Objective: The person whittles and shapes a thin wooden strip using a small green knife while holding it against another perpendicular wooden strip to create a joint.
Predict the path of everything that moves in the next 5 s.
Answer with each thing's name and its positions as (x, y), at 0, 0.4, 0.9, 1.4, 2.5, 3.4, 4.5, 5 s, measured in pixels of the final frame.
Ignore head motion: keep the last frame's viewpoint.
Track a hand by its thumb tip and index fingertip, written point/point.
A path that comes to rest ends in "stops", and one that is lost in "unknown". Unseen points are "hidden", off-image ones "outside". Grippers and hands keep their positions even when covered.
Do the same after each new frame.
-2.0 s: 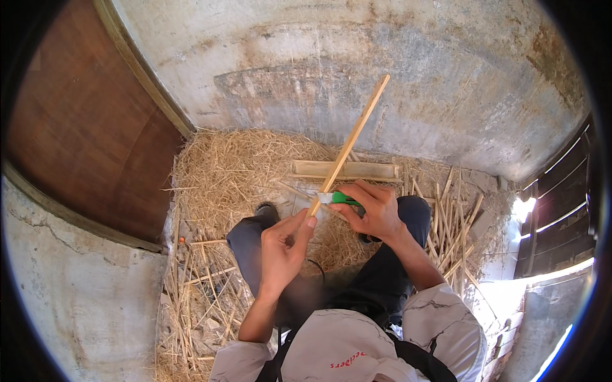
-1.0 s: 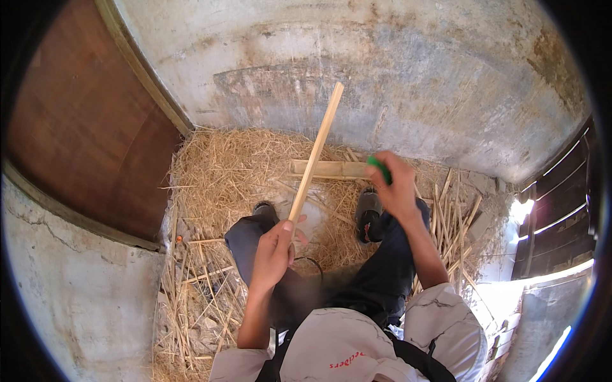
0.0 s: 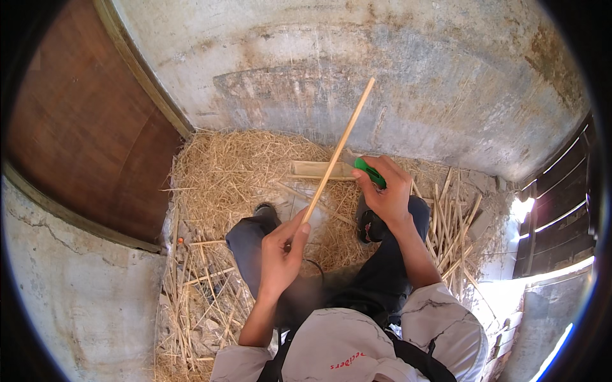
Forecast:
thin bamboo strip: (330, 168) (334, 163) (332, 165) (324, 200) (330, 175) (322, 192) (315, 185) (320, 179)
green utility knife: (366, 169) (333, 208) (333, 205) (396, 151) (332, 212) (349, 187) (376, 166) (336, 201)
left hand: (306, 224)/(305, 207) (312, 224)/(308, 208) (310, 224)/(306, 210) (306, 244)/(302, 234) (313, 227)/(308, 214) (314, 228)/(308, 212) (296, 226)/(306, 223) (320, 228)/(316, 208)
right hand: (350, 177)/(357, 165) (324, 217)/(327, 200) (330, 205)/(335, 191) (384, 152)/(388, 146) (324, 221)/(331, 207) (339, 193)/(348, 181) (364, 167)/(371, 159) (326, 211)/(332, 198)

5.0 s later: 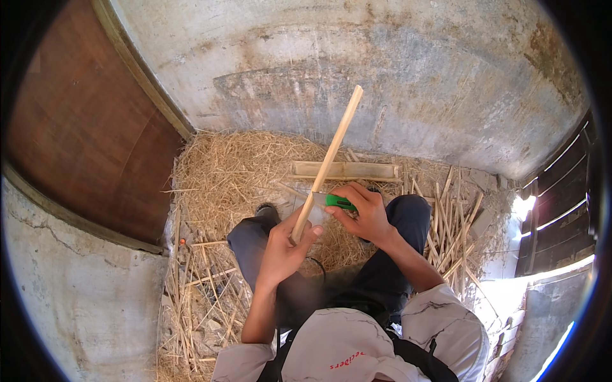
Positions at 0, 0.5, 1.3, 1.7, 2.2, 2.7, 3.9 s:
thin bamboo strip: (319, 179) (313, 171) (320, 172) (320, 178) (316, 189) (314, 193) (321, 201)
green utility knife: (336, 201) (322, 210) (320, 213) (325, 209) (335, 193) (342, 182) (373, 156)
left hand: (320, 227)/(316, 207) (314, 219)/(311, 203) (314, 220)/(312, 214) (315, 226)/(310, 214) (311, 232)/(306, 216) (305, 237)/(301, 222) (305, 237)/(304, 222)
right hand: (326, 210)/(332, 197) (320, 219)/(320, 205) (323, 220)/(320, 205) (325, 213)/(327, 200) (331, 202)/(334, 187) (337, 189)/(341, 176) (345, 157)/(341, 151)

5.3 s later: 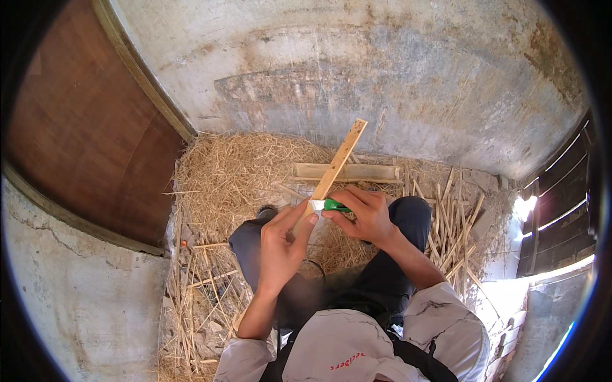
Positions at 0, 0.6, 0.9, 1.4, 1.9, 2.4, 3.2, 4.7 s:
thin bamboo strip: (318, 198) (312, 212) (307, 206) (314, 197) (312, 209) (309, 206) (307, 207) (306, 211)
green utility knife: (333, 205) (379, 152) (370, 164) (327, 204) (360, 167) (335, 199) (334, 196) (330, 197)
left hand: (312, 218)/(309, 201) (305, 229)/(307, 216) (299, 223)/(306, 213) (304, 218)/(311, 211) (301, 228)/(311, 220) (300, 223)/(315, 222) (304, 224)/(309, 221) (304, 228)/(305, 217)
right hand: (323, 214)/(331, 199) (366, 154)/(372, 146) (358, 169)/(364, 158) (319, 213)/(327, 200) (351, 166)/(359, 158) (328, 206)/(335, 193) stops

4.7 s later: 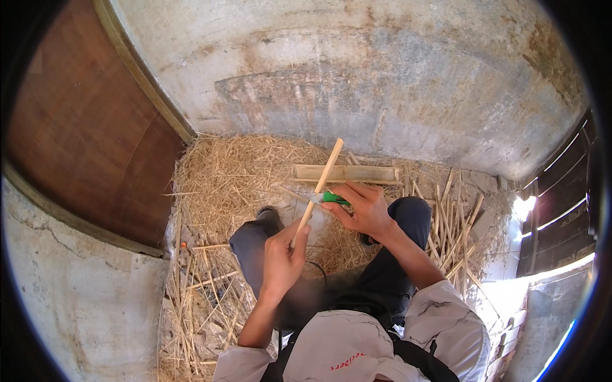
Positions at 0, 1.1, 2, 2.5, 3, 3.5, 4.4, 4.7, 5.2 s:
thin bamboo strip: (308, 211) (286, 221) (297, 206) (316, 181) (326, 173) (325, 172) (323, 179) (322, 180) (324, 198)
green utility knife: (332, 198) (366, 177) (393, 148) (352, 193) (327, 214) (325, 214) (332, 202) (332, 202) (395, 145)
left hand: (307, 228)/(307, 217) (287, 230)/(294, 224) (291, 233)/(275, 205) (299, 223)/(293, 208) (311, 224)/(306, 208) (308, 222)/(311, 220) (305, 225)/(303, 224) (305, 226)/(302, 226) (301, 246)/(303, 248)
right hand: (325, 205)/(332, 193) (362, 182)/(365, 165) (376, 132)/(372, 141) (340, 200)/(347, 188) (316, 224)/(324, 210) (314, 223)/(323, 210) (323, 210)/(331, 198) (323, 211)/(332, 198) (381, 144)/(385, 145)

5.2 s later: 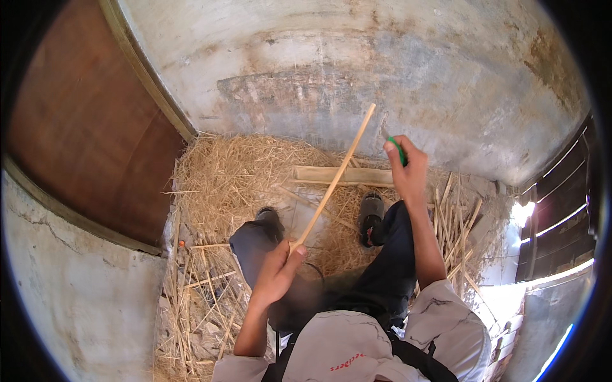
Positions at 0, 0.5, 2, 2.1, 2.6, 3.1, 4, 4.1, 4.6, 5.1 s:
thin bamboo strip: (325, 200) (333, 184) (324, 186) (324, 193) (322, 186) (328, 181) (330, 208) (317, 202) (327, 189) (326, 191)
green utility knife: (396, 148) (341, 205) (336, 203) (359, 178) (364, 182) (333, 209) (398, 147) (394, 155) (333, 211) (334, 207)
left hand: (302, 247)/(303, 249) (305, 225)/(311, 230) (301, 225)/(307, 224) (300, 231)/(305, 231) (301, 233)/(303, 233) (307, 225)/(311, 215) (307, 247)/(309, 245) (304, 242)/(305, 240) (312, 226)/(313, 221) (308, 229)/(313, 225)
right hand: (382, 147)/(386, 148) (332, 213)/(339, 200) (333, 205)/(340, 194) (353, 178)/(360, 171) (353, 186)/(360, 176) (323, 218)/(333, 205) (384, 147)/(389, 144) (380, 156)/(386, 153) (325, 220)/(334, 207) (325, 215)/(334, 204)

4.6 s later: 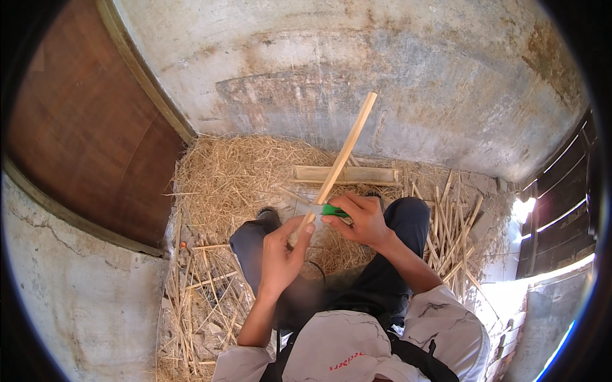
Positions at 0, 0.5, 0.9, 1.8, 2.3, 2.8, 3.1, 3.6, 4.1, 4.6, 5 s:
thin bamboo strip: (325, 188) (324, 190) (321, 207) (321, 197) (322, 186) (319, 188) (317, 191) (319, 209) (321, 209) (312, 204) (316, 198)
green utility knife: (331, 209) (332, 205) (391, 146) (363, 173) (332, 209) (330, 207) (331, 207) (374, 157) (370, 171) (358, 176) (330, 207)
left hand: (310, 225)/(311, 219) (307, 227)/(311, 224) (303, 243)/(306, 243) (311, 224)/(310, 219) (312, 220)/(312, 214) (310, 222)/(310, 216) (308, 225)/(311, 219) (307, 241)/(310, 238) (310, 239)/(307, 237) (311, 217)/(306, 205) (312, 215)/(308, 202)
right hand: (323, 219)/(332, 206) (323, 214)/(332, 202) (379, 147)/(382, 146) (342, 176)/(342, 169) (321, 217)/(329, 205) (320, 216)/(329, 204) (320, 215)/(330, 203) (360, 159)/(367, 155) (346, 170)/(341, 163) (342, 180)/(344, 169) (321, 216)/(329, 203)

